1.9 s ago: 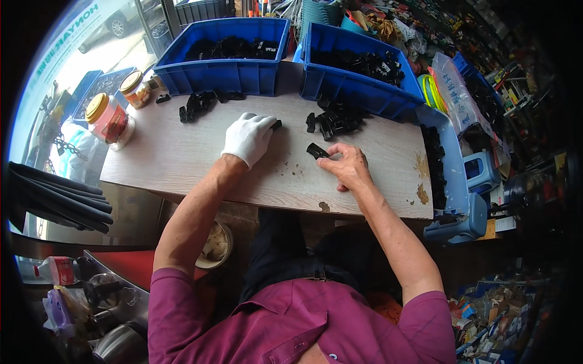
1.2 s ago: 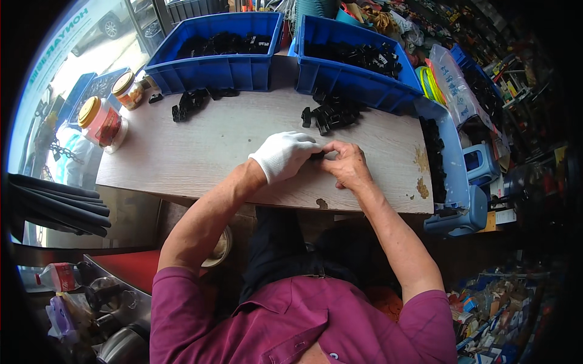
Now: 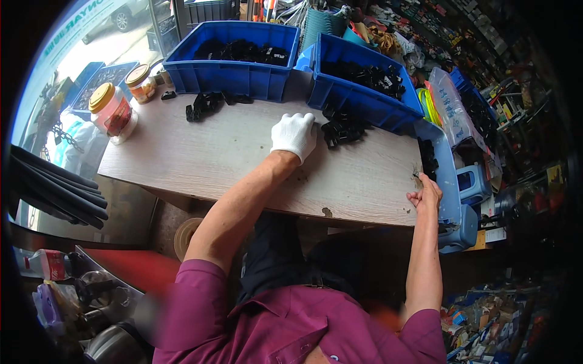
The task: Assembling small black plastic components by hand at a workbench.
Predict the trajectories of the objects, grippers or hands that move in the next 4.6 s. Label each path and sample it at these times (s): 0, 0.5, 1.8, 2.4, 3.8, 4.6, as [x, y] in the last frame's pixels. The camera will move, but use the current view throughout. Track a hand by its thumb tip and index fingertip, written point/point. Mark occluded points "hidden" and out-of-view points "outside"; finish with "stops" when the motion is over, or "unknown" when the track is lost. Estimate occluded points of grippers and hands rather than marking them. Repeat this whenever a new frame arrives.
black plastic housing: [316, 126] [312, 142] [306, 140] [311, 147] [314, 152] [321, 158]
small black plastic insert: [244, 99] [244, 99] [273, 119] [270, 118] hidden hidden
small black plastic insert: [230, 99] [230, 99] [230, 99] [230, 99] [230, 99] [256, 111]
left hand: [313, 126]/[309, 125] [290, 121]/[293, 115] [266, 120]/[265, 114] [265, 112]/[262, 111] [304, 149]/[315, 145] [241, 115]/[250, 102]
right hand: [420, 172]/[420, 177] [392, 165]/[393, 165] [310, 150]/[313, 144] [313, 156]/[318, 151] [316, 161]/[315, 151] [321, 166]/[325, 160]

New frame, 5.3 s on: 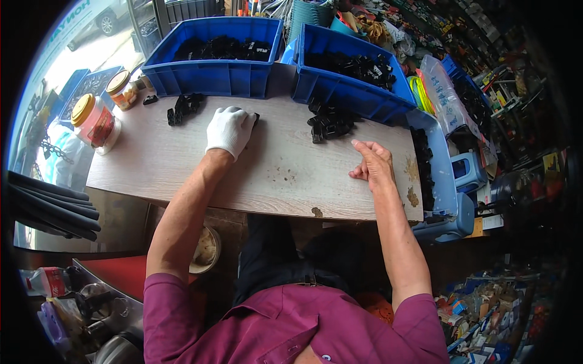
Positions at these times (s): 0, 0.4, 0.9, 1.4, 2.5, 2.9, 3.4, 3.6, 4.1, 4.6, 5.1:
black plastic housing: [317, 135] [317, 135] [317, 135] [317, 135] [313, 154] [321, 156] [320, 150] [338, 147] hidden hidden hidden
small black plastic insert: hidden hidden hidden hidden hidden hidden hidden hidden [258, 127] [276, 133] [301, 131]
black plastic housing: hidden hidden hidden hidden hidden hidden [342, 132] [342, 132] [342, 132] [341, 132] [330, 139]
left hand: [251, 117]/[246, 114] [257, 124]/[260, 118] [258, 127]/[264, 117] [259, 126]/[264, 117] [299, 152]/[312, 144] [305, 161]/[318, 151] [208, 100]/[197, 95] [205, 107]/[203, 102] [250, 131]/[253, 126] [268, 138]/[272, 131] [298, 136]/[297, 125]
right hand: [355, 141]/[358, 145] [329, 126]/[332, 134] [334, 138]/[337, 132] [324, 138]/[326, 132] [312, 162]/[315, 155] [318, 165]/[316, 156] [320, 158]/[325, 155] [339, 153]/[344, 153] [386, 147]/[392, 144] [342, 137]/[347, 129] [327, 143]/[333, 148]

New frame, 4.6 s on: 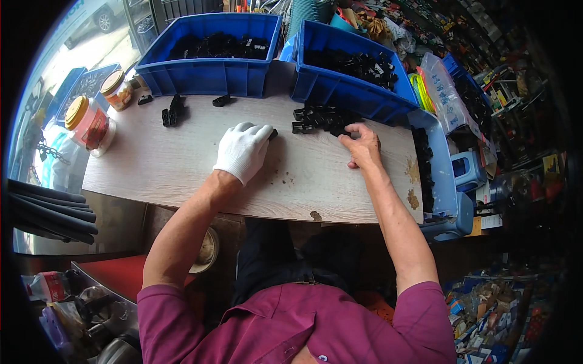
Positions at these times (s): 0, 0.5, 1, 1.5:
small black plastic insert: [272, 134] [298, 131] hidden hidden
black plastic housing: [340, 132] [328, 141] [314, 155] [308, 158]
left hand: [265, 139]/[268, 131] [295, 137]/[294, 125] [303, 153]/[312, 144] [295, 157]/[302, 145]
right hand: [340, 137]/[346, 128] [325, 144]/[331, 149] [313, 158]/[313, 148] [307, 163]/[308, 153]

